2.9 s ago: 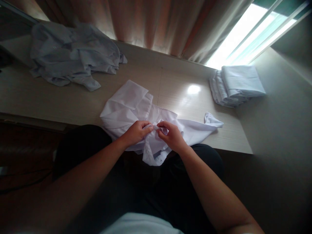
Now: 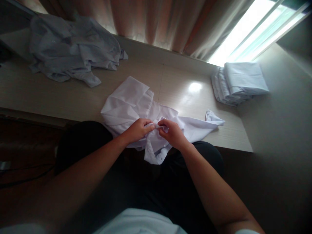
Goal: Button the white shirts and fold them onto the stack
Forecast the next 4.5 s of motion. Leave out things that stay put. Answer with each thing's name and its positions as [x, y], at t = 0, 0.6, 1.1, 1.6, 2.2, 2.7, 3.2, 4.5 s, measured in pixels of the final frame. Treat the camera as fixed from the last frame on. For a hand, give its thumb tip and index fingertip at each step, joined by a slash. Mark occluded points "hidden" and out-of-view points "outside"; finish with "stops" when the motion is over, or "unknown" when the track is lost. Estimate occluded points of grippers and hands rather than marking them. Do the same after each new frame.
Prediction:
left hand: [156, 127]/[155, 131] [156, 127]/[155, 131] [158, 128]/[156, 131] [158, 131]/[157, 130] [157, 132]/[156, 131] [158, 132]/[153, 137] [155, 136]/[149, 139] [147, 116]/[141, 121]
right hand: [160, 130]/[157, 127] [160, 130]/[157, 127] [160, 130]/[157, 128] [159, 130]/[158, 130] [158, 130]/[159, 130] [161, 134]/[161, 127] [163, 134]/[165, 128] [163, 120]/[164, 121]

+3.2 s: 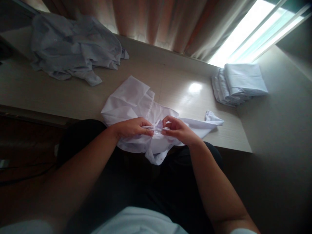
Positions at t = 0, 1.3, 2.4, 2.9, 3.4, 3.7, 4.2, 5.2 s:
white shirt: [151, 117] [152, 118] [155, 123] [155, 124] [156, 124] [157, 124] [157, 121] [156, 116]
left hand: [155, 135]/[150, 138] [148, 115]/[142, 120] unknown
right hand: [163, 133]/[165, 127] [164, 119]/[165, 120] [186, 107]/[183, 110] [164, 118]/[165, 119] [164, 119]/[165, 119] [163, 121]/[163, 119] [161, 123]/[162, 123] [163, 123]/[163, 122]

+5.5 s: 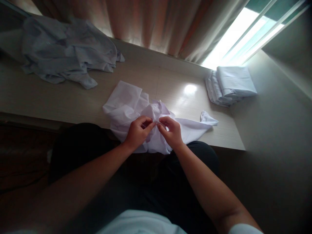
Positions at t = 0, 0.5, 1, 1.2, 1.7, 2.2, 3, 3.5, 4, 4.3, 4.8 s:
left hand: [156, 124]/[154, 124] [156, 123]/[152, 126] [155, 122]/[152, 125] [155, 123]/[152, 126] [157, 125]/[154, 130] [158, 126]/[156, 130] [159, 127]/[156, 131] [157, 125]/[155, 130] [157, 126]/[154, 130] stops

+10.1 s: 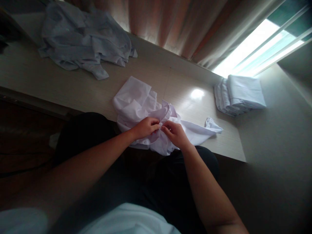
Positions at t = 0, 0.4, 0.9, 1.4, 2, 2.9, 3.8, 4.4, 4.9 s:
left hand: [161, 127]/[157, 131] [162, 127]/[158, 131] [161, 127]/[158, 129] [162, 126]/[159, 128] [160, 126]/[158, 127] [160, 126]/[158, 127] [162, 124]/[159, 126] [163, 122]/[159, 123] [163, 121]/[159, 124]

